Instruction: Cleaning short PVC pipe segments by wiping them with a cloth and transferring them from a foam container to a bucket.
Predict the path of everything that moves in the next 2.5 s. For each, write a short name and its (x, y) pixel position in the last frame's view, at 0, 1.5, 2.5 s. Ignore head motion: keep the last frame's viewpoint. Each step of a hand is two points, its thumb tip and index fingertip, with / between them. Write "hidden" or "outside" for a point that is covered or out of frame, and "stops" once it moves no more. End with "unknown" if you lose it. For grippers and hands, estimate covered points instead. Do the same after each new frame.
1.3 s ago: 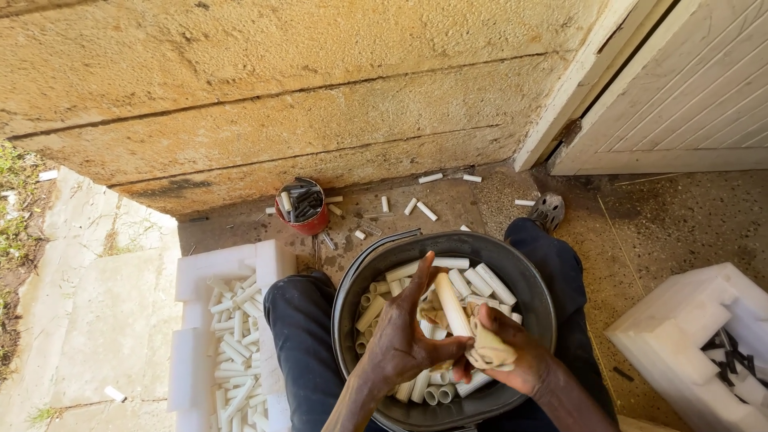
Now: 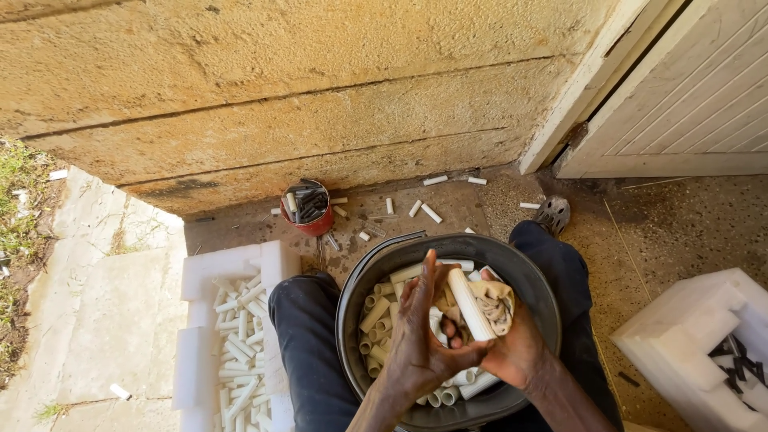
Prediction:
white PVC pipe segment: (470, 306) (200, 397) hidden
crumpled beige cloth: (492, 306) (519, 295) (512, 299)
left hand: (489, 349)/(427, 253) (163, 396)/(197, 422) (418, 303)/(423, 301)
right hand: (485, 276)/(448, 301) (517, 282)/(508, 281) (502, 295)/(500, 297)

